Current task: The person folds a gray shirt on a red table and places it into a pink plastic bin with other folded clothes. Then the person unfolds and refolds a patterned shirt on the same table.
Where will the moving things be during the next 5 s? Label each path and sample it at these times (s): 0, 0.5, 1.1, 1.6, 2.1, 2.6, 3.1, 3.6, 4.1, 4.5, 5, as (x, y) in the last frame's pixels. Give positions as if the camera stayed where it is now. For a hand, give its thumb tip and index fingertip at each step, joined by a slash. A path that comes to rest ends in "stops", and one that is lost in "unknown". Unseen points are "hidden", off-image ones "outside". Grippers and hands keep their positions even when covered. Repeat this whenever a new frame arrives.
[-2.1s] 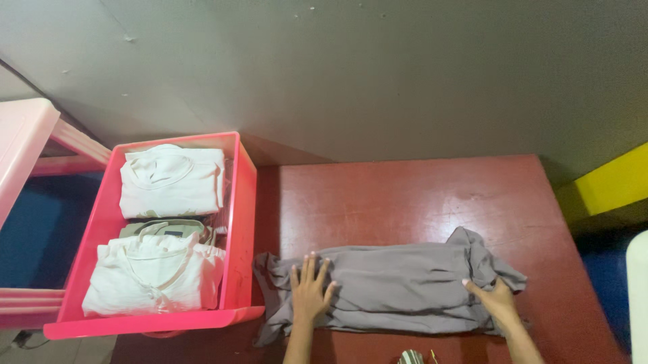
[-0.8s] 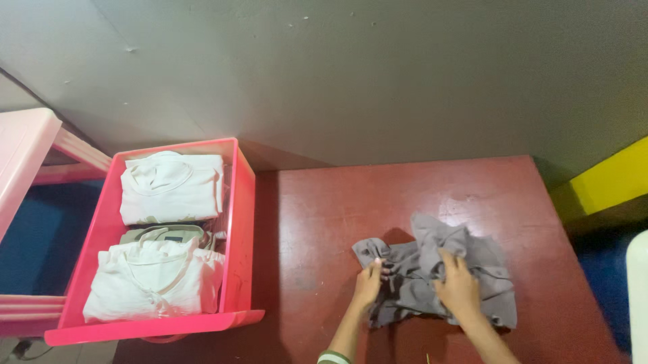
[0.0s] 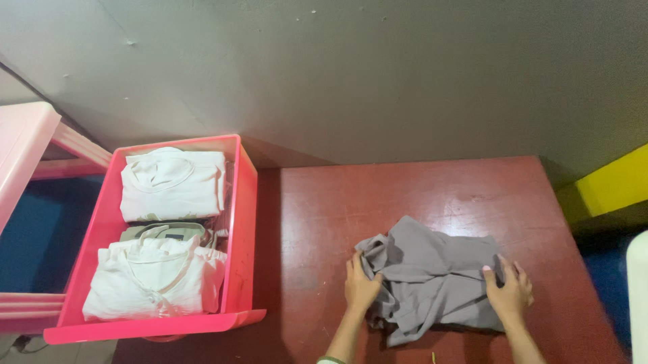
gray button-up shirt: (433, 281) (428, 280) (419, 280) (422, 279) (420, 278) (421, 276) (419, 274) (418, 276) (424, 276) (472, 271) (452, 279)
left hand: (376, 276)/(361, 253) (371, 275)/(367, 257) (362, 275)/(363, 260) (390, 281)/(393, 270) (385, 276)/(387, 265) (389, 285)/(391, 272) (388, 271)/(383, 273) (387, 274)/(387, 258) (404, 281)/(400, 250) (427, 296)/(423, 279) (420, 276)/(413, 262)
right hand: (484, 269)/(500, 254) (481, 272)/(497, 255) (482, 270)/(498, 252) (409, 308)/(404, 295) (402, 291)/(402, 284) (404, 291)/(407, 286) (424, 290)/(418, 278) (489, 279)/(501, 269) (495, 278)/(501, 276) (532, 257)/(554, 251) (456, 286)/(458, 277)

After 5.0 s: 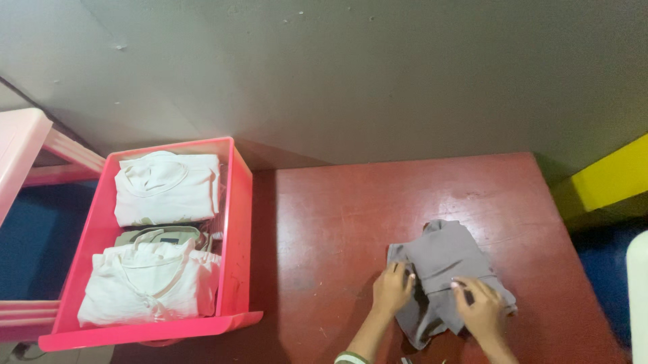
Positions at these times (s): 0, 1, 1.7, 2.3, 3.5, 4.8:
gray button-up shirt: (449, 279) (421, 304) (407, 271) (402, 268) (404, 268) (400, 262)
left hand: (416, 276)/(409, 263) (391, 277)/(400, 262) (387, 318)/(382, 294) (371, 256)/(361, 255) (415, 244)/(412, 254) (413, 261)/(413, 244)
right hand: (452, 286)/(454, 277) (455, 302)/(442, 273) (446, 296)/(448, 278) (431, 261)/(442, 257) (440, 258)/(438, 249) (422, 271)/(418, 255)

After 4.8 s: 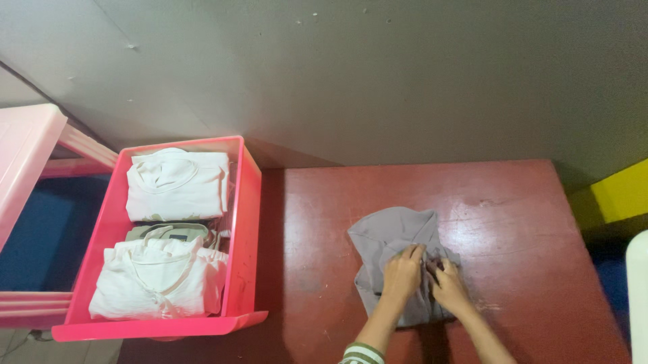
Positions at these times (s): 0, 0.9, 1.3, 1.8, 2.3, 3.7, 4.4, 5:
gray button-up shirt: (407, 266) (418, 287) (426, 295) (417, 290) (418, 293) (180, 261) (148, 220) (125, 179)
left hand: (420, 266)/(421, 248) (392, 295)/(383, 272) (399, 282)/(392, 263) (421, 283)/(409, 253) (388, 283)/(368, 266) (206, 234)/(206, 220) (172, 221)/(175, 203) (159, 180)/(139, 164)
right hand: (429, 276)/(425, 260) (435, 291)/(443, 261) (443, 278)/(445, 261) (429, 275)/(433, 253) (445, 281)/(457, 262) (272, 232)/(279, 220) (228, 216)/(239, 196) (209, 178)/(221, 157)

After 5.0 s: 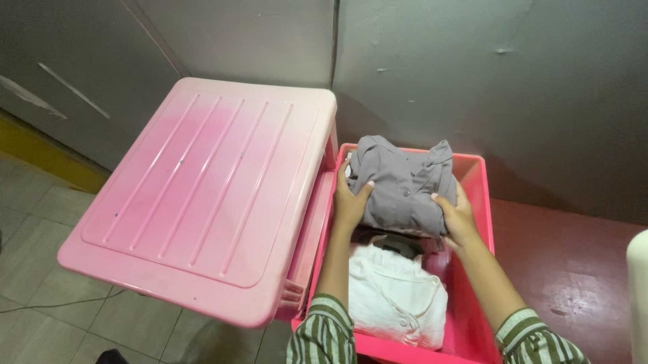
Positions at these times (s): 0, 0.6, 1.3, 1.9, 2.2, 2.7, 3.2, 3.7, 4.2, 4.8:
gray button-up shirt: (402, 188) (396, 185) (390, 182) (391, 181) (400, 192) stops
left hand: (372, 185)/(349, 161) (366, 193)/(349, 172) (402, 212)/(388, 182) (400, 208)/(385, 178) (415, 215)/(401, 182) (539, 279)/(531, 235) outside outside outside outside
right hand: (433, 195)/(441, 174) (425, 197)/(439, 180) (401, 217)/(410, 189) (402, 216)/(410, 186) (421, 222)/(429, 193) (536, 274)/(556, 248) outside outside outside outside

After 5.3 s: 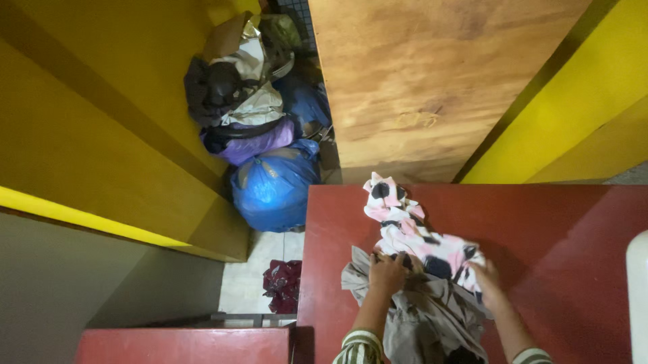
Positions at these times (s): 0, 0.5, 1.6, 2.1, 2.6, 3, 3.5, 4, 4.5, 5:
pink, white and black patterned shirt: (420, 241) (465, 236) (466, 357) outside outside outside outside outside outside outside
left hand: (408, 270)/(400, 253) (435, 259)/(427, 239) (334, 282)/(369, 260) outside outside outside outside outside outside outside
right hand: (460, 256)/(472, 256) (516, 226)/(504, 218) (529, 267)/(504, 266) (409, 282)/(383, 282) (251, 354)/outside outside/(202, 342) outside (184, 351)/(180, 340) outside (154, 345)/(154, 340)

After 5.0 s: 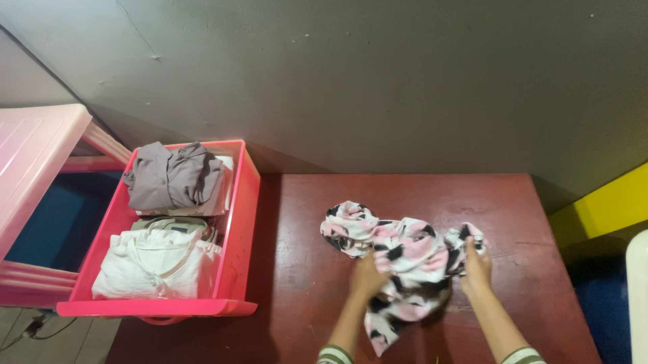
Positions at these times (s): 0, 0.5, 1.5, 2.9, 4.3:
pink, white and black patterned shirt: (407, 265) (389, 266) (366, 266) (372, 265) (370, 360)
left hand: (385, 270)/(372, 250) (369, 267)/(361, 240) (401, 248)/(402, 245) (341, 240)/(342, 227) outside/(354, 363)
right hand: (469, 239)/(467, 237) (487, 246)/(484, 242) (424, 256)/(421, 239) (454, 243)/(455, 239) outside

